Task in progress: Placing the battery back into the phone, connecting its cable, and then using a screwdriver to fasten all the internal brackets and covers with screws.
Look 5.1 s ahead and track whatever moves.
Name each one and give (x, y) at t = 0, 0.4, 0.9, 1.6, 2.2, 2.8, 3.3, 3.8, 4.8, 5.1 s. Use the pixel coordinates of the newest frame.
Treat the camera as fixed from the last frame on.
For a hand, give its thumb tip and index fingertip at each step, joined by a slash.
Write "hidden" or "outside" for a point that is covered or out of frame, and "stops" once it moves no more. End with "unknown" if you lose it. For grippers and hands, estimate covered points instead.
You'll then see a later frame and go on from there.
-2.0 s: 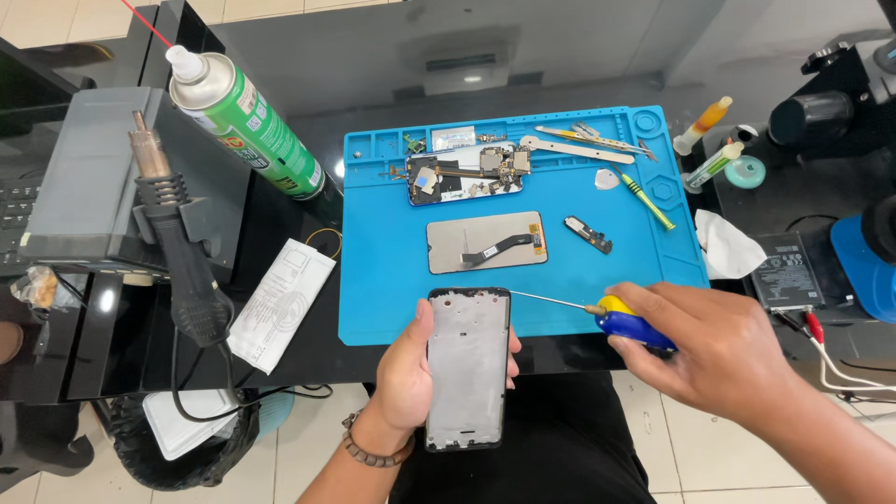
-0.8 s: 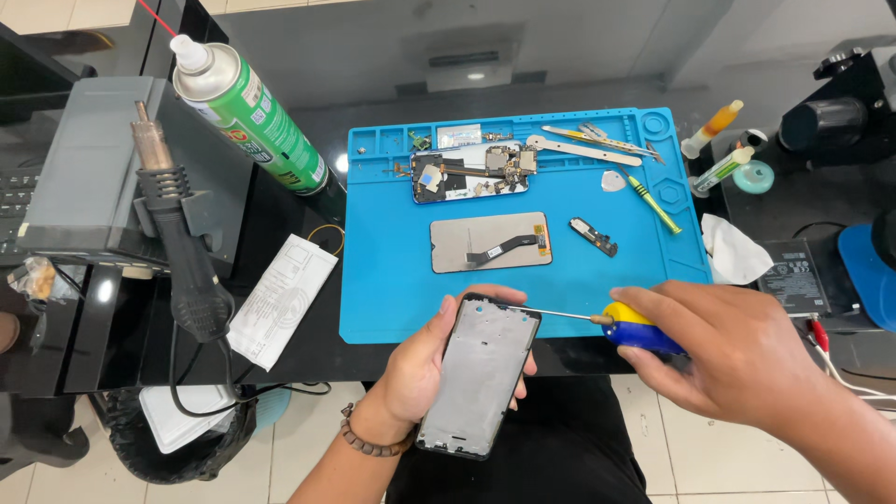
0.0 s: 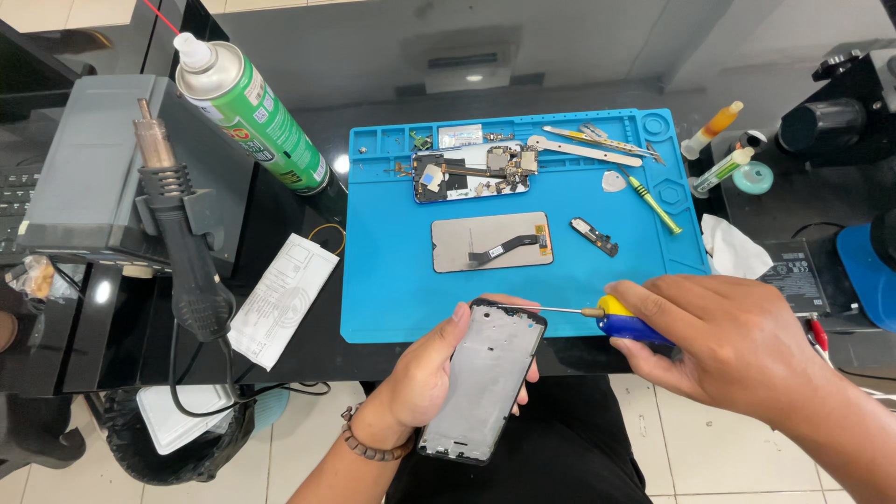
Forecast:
phone midframe with silver plate and black rim: (483, 381) (486, 383) (485, 388) (489, 387) (495, 314) (498, 262) (490, 249) (436, 251) stops
blue and yellow electric rotary tool: (619, 319) (620, 318) (619, 316) (598, 306) (594, 319) (657, 338) (639, 326) (615, 317) (585, 306) (573, 301)
left hand: (466, 307)/(538, 322) (475, 310)/(542, 328) (482, 312)/(548, 334) (487, 311)/(548, 321) (466, 364)/(491, 268) (456, 257)/(502, 233) (449, 245)/(504, 224) (386, 231)/(459, 225) (385, 233)/(454, 225) (382, 238)/(454, 225)
right hand: (618, 356)/(618, 303) (619, 348)/(617, 301) (619, 346)/(613, 301) (596, 352)/(577, 298) (568, 333)/(571, 305) (650, 363)/(644, 321) (634, 349)/(634, 313) (608, 344)/(612, 305) (579, 329)/(581, 297) (567, 325)/(570, 288)

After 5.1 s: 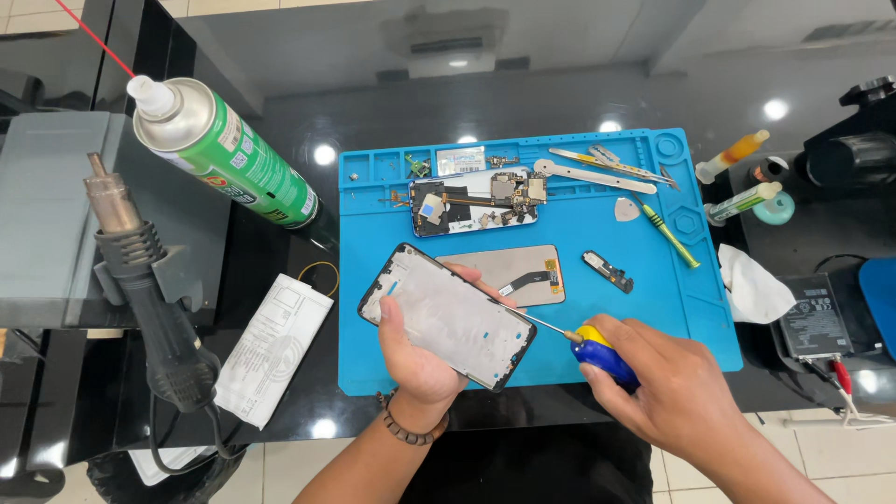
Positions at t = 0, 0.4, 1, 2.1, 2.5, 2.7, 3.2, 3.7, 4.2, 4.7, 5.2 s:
phone midframe with silver plate and black rim: (448, 318) (448, 319) (453, 321) (455, 322) (459, 322) (463, 324) (462, 328) (462, 327) (464, 326) (466, 326) (474, 330)
blue and yellow electric rotary tool: (595, 351) (588, 347) (574, 341) (573, 338) (574, 339) (570, 338) (563, 335) (557, 333) (554, 324) stops
left hand: (391, 307)/(470, 285) (391, 308)/(475, 288) (395, 312)/(480, 288) (397, 304)/(487, 287) (403, 305)/(485, 287) (406, 308)/(489, 289) (407, 319)/(486, 293) (410, 319)/(495, 295) (414, 318)/(496, 294) (416, 317)/(466, 282) (424, 316)/(507, 301)
right hand: (589, 378)/(591, 337) (578, 374)/(582, 334) (566, 369)/(577, 321) (563, 365)/(573, 318) (560, 367)/(570, 320) (556, 366)/(567, 317) (549, 363)/(560, 318) (547, 357)/(557, 314) (539, 353)/(554, 305) (538, 343)/(552, 300) (545, 341)/(557, 295)

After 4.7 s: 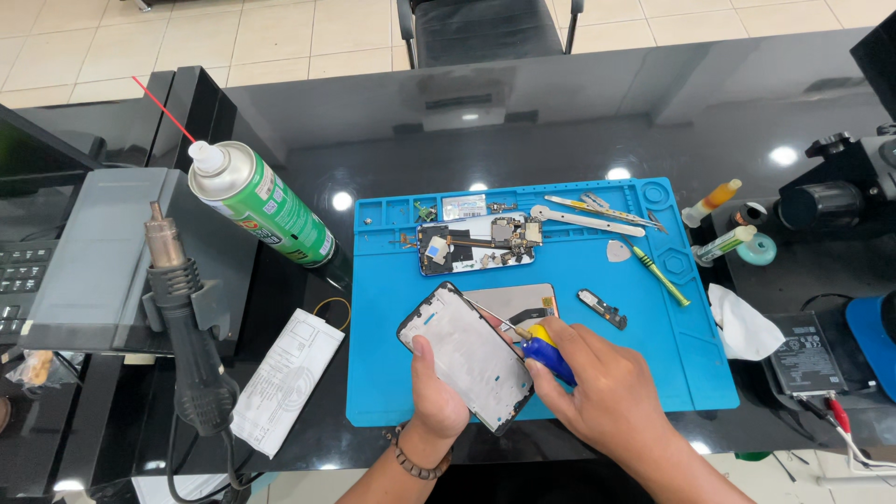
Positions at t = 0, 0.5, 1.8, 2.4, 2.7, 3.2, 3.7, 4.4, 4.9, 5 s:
phone midframe with silver plate and black rim: (466, 357) (471, 357) (484, 385) (494, 395) (495, 397) (497, 399) (497, 399) (497, 400) (503, 344) (506, 312)
blue and yellow electric rotary tool: (543, 351) (548, 349) (622, 332) (643, 330) (649, 334) (645, 331) (630, 327) (601, 315) (592, 222) (593, 220)
left hand: (420, 347)/(467, 316) (425, 342)/(502, 331) (432, 329)/(533, 379) (445, 331)/(544, 382) (448, 331)/(546, 392) (453, 332)/(548, 394) (457, 329)/(549, 383) (458, 325)/(554, 376) (488, 289)/(556, 311) (523, 275)/(545, 274)
right hand: (532, 371)/(544, 330) (538, 370)/(549, 326) (618, 359)/(622, 319) (645, 367)/(640, 316) (650, 367)/(646, 319) (647, 363)/(641, 319) (632, 360)/(629, 314) (602, 341)/(596, 303) (607, 217)/(567, 186) (606, 210)/(570, 186)

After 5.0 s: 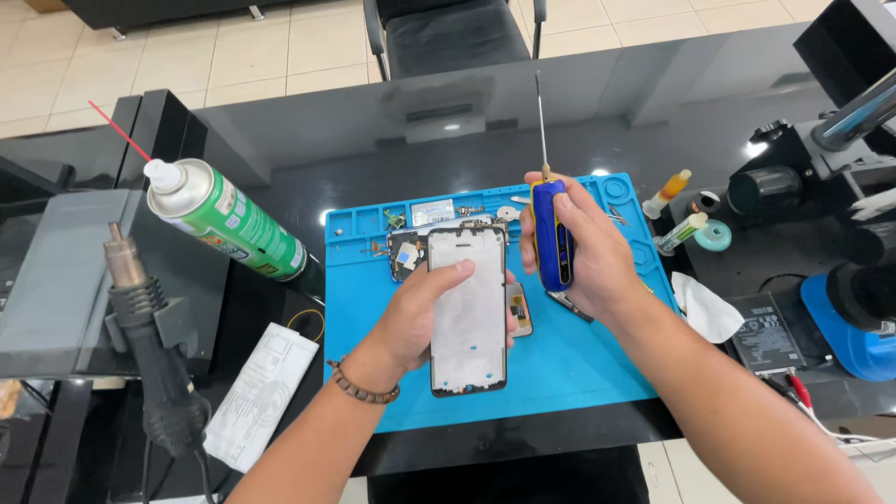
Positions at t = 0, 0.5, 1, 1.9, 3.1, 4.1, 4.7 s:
phone midframe with silver plate and black rim: (468, 311) (517, 368) (523, 390) (519, 377) stops
blue and yellow electric rotary tool: (550, 217) (577, 220) (576, 225) (520, 289) (539, 307) (539, 307) (525, 300)
left hand: (483, 274)/(507, 272) (557, 335)/(554, 315) (556, 375)/(553, 338) (533, 317)/(525, 290) (547, 326)/(557, 304) (546, 326)/(559, 306) (546, 323)/(537, 299)
right hand: (560, 206)/(526, 186) (584, 212)/(562, 195) (580, 211)/(556, 195) (590, 230)/(581, 216) (597, 212)/(596, 226) (602, 208)/(599, 213) (588, 217)/(589, 221)

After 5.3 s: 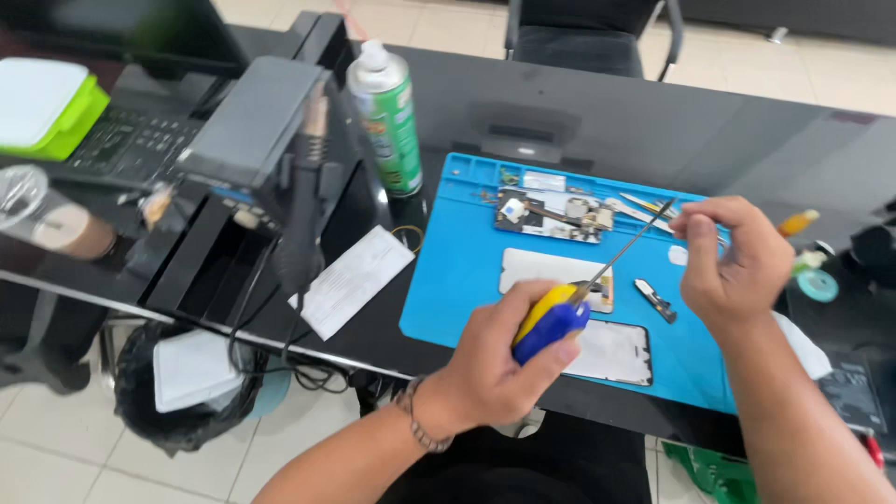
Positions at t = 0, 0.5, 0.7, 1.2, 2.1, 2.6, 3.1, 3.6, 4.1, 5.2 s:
blue and yellow electric rotary tool: (557, 314) (389, 459) (315, 490) (186, 479) (408, 398) (407, 390) stops
black hot air gun with metal nozzle: (304, 203) (304, 203) (311, 195) (314, 169) (573, 373) (560, 361) (557, 354) (551, 350) stops
left hand: (577, 352)/(575, 313) (398, 479)/(414, 441) outside/(346, 467) (172, 502)/(223, 438) (416, 408)/(424, 386) (417, 399)/(423, 379) stops
right hand: (709, 219)/(687, 226) (321, 240)/(283, 241) (272, 221)/(281, 227) (240, 188)/(232, 165) (545, 393)/(571, 344) (524, 374)/(548, 332) (521, 360)/(543, 320) (518, 356)/(538, 315) (509, 359)/(529, 320) (505, 366)/(524, 324)

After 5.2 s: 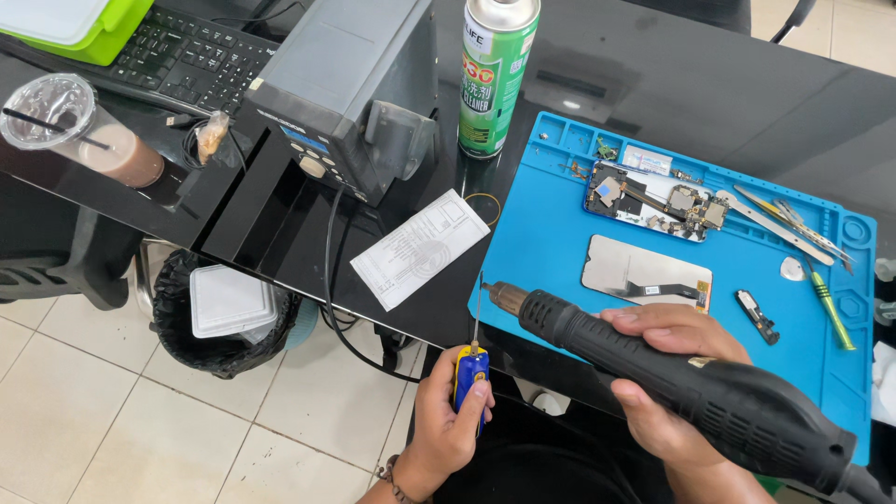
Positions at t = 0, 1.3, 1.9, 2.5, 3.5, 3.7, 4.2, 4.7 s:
blue and yellow electric rotary tool: (472, 374) (473, 373) (472, 374) (472, 374) (247, 434) (262, 425) (358, 403) (517, 422)
black hot air gun with metal nozzle: (655, 372) (659, 370) (655, 375) (658, 372) (355, 156) (373, 151) (376, 151) (399, 165)
left hand: (485, 387)/(488, 363) (486, 388)/(488, 365) (485, 388)/(488, 367) (485, 389)/(487, 365) (248, 459)/(262, 405) (269, 447)/(279, 400) (367, 421)/(379, 382) (532, 452)/(542, 416)
right hand: (622, 390)/(649, 344) (627, 386)/(659, 340) (622, 391)/(651, 344) (626, 389)/(655, 341) (343, 182)/(341, 184) (361, 168)/(355, 166) (366, 212)/(350, 197) (541, 358)/(539, 358)

